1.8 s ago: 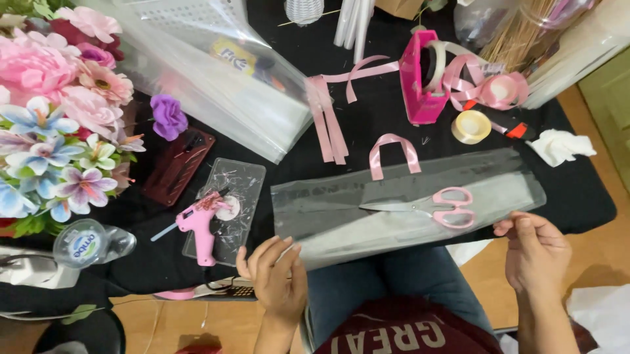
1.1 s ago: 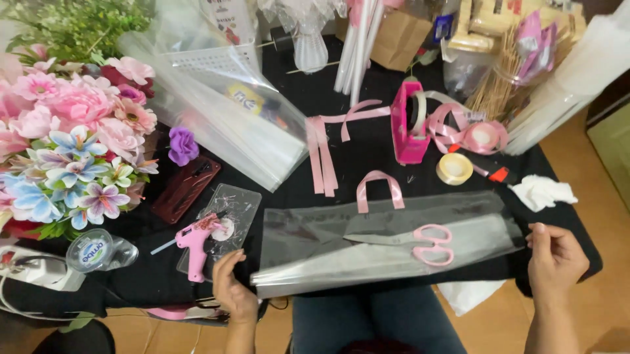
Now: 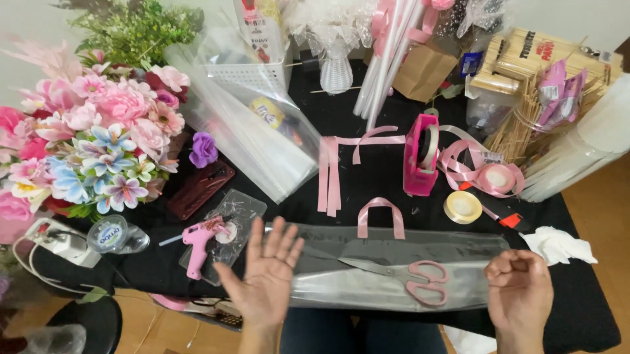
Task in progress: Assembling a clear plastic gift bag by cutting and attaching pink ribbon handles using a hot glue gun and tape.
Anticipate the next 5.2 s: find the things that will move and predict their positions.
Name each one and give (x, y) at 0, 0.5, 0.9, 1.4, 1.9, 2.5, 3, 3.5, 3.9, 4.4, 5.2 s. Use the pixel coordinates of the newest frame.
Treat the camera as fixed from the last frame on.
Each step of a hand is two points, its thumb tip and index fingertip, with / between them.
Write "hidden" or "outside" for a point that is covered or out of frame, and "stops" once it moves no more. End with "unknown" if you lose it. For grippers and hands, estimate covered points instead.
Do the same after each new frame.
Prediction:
pink-handled scissors: (400, 275) (398, 272) (403, 274) (442, 218) (358, 153) (355, 160) stops
clear plastic bag with pink ribbon handle: (384, 267) (384, 267) (384, 267) (378, 273) (383, 268) (381, 268) (381, 269) (380, 269) (395, 259) (588, 205) (447, 230)
left hand: (214, 265)/(260, 216) (361, 310)/(360, 276) (356, 314)/(356, 287) (357, 313)/(356, 286) (356, 312)/(355, 281) (356, 312)/(354, 280) (349, 305)/(361, 272) (366, 303)/(365, 289) (363, 336)/(368, 342) (386, 306)/(378, 273) (324, 249)/(324, 235)
right hand: (531, 257)/(520, 258) (404, 298)/(404, 269) (408, 296)/(407, 269) (448, 237)/(442, 215) (360, 165)/(358, 158) (351, 187)/(351, 171) (402, 314)/(397, 273) (394, 286)/(382, 273) (447, 273)/(428, 255) (594, 222)/outside (541, 273)/(485, 233)

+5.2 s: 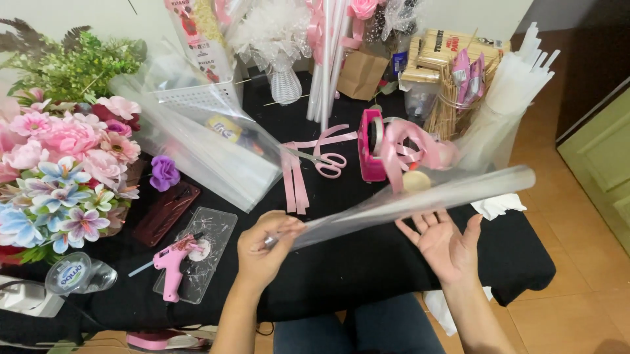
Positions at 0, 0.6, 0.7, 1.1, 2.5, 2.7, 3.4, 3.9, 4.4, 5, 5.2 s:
clear plastic bag with pink ribbon handle: (404, 199) (402, 197) (399, 197) (394, 183) (374, 178) (370, 191) (364, 197) (367, 197) (361, 201) stops
left hand: (297, 231)/(295, 217) (278, 174)/(288, 165) (274, 155)/(283, 145) (272, 127)/(275, 116) (265, 127)/(268, 116) (297, 164)/(296, 143) (343, 256)/(348, 250) (279, 259)/(286, 249) (252, 274)/(264, 260) (282, 272)/(288, 262) (265, 274)/(275, 267)
right hand: (481, 215)/(434, 195) (442, 231)/(427, 219) (449, 232)/(425, 220) (424, 243)/(423, 234) (411, 239)/(415, 242) (408, 239)/(409, 241) (420, 252)/(412, 242) (449, 255)/(441, 246) (466, 252)/(458, 247) stops

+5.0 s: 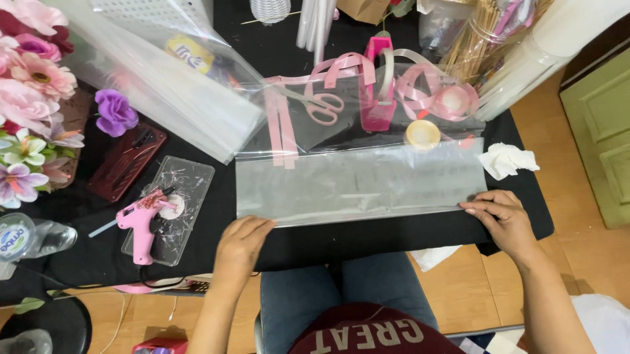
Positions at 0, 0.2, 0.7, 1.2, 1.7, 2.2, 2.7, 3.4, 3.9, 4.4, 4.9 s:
left hand: (268, 232)/(274, 222) (249, 234)/(259, 227) (230, 236)/(236, 222) (331, 226)/(341, 223) (315, 226)/(313, 224) (274, 233)/(282, 225) (259, 232)/(267, 224) (253, 223)/(254, 221) (253, 237)/(262, 222) (259, 233)/(258, 220) (258, 230)/(257, 219)
right hand: (471, 211)/(463, 205) (471, 212)/(464, 204) (470, 211)/(463, 207) (460, 216)/(457, 197) (403, 220)/(401, 216) (412, 220)/(411, 216) (452, 218)/(445, 211) (456, 205)/(456, 206) (454, 203)/(455, 202) (455, 212)/(459, 208) (458, 206)/(458, 203)

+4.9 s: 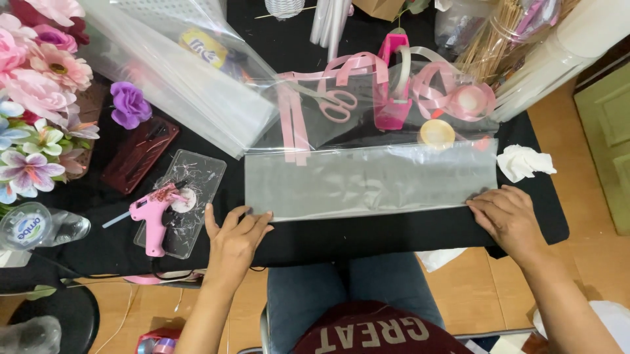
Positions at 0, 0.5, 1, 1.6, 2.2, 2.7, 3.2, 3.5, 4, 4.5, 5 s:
left hand: (270, 226)/(269, 214) (267, 226)/(271, 215) (290, 226)/(288, 211) (346, 218)/(353, 219) (350, 213)/(356, 213) (346, 219)/(352, 221) (299, 228)/(304, 229) (284, 235)/(283, 231) (274, 224)/(279, 222) (271, 233)/(278, 222) (266, 232)/(275, 225)
right hand: (471, 207)/(471, 205) (477, 205)/(474, 202) (477, 205)/(475, 203) (461, 210)/(465, 196) (409, 209)/(409, 208) (413, 214)/(412, 211) (432, 216)/(427, 214) (440, 220)/(436, 217) (458, 208)/(445, 208) (469, 215)/(456, 209) (465, 217)/(460, 206)

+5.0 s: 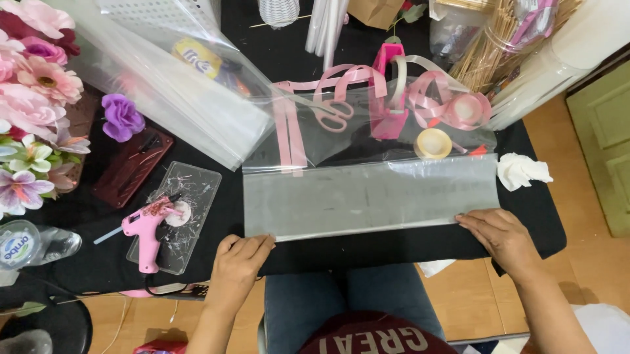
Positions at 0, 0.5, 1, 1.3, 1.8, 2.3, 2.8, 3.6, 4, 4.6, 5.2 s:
clear plastic bag with pink ribbon handle: (369, 167) (370, 168) (371, 169) (372, 170) (375, 170) (371, 176) (371, 177) stops
left hand: (263, 247)/(272, 240) (259, 246)/(273, 237) (265, 234)/(271, 233) (269, 232)/(271, 228) (278, 245)/(283, 235) (276, 237)/(279, 237) (280, 241)/(287, 241) (279, 240)/(285, 238) (283, 241)/(291, 235) (283, 242)/(283, 235) (292, 244)/(299, 236)
right hand: (463, 228)/(458, 217) (465, 227)/(459, 218) (467, 220)/(459, 220) (464, 217)/(463, 219) (458, 233)/(455, 221) (462, 222)/(458, 224) (460, 220)/(454, 223) (461, 223)/(453, 220) (455, 221)/(447, 217) (451, 223)/(443, 222) (437, 238)/(435, 225)

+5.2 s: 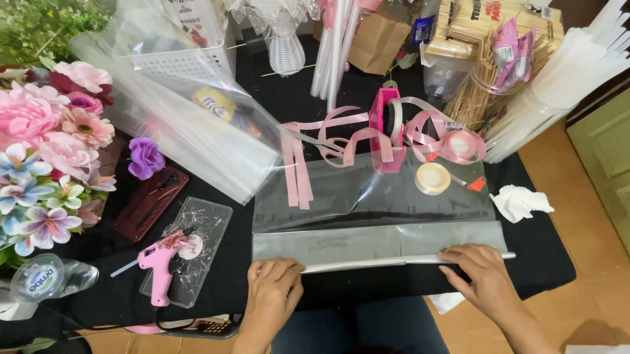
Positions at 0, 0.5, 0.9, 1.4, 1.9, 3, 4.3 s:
clear plastic bag with pink ribbon handle: (376, 212) (374, 217) (373, 218) (375, 220) (375, 222) (381, 226) (380, 231)
left hand: (298, 277)/(305, 268) (302, 273)/(305, 272) (305, 276)/(312, 272) (310, 275)/(314, 268) (298, 269)/(312, 271) (314, 262)/(314, 254) (337, 266)/(340, 268)
right hand: (441, 270)/(439, 257) (444, 254)/(443, 255) (442, 254)/(430, 255) (438, 264)/(429, 257) (433, 259)/(427, 253) (431, 268)/(421, 262) (419, 261)/(417, 254)

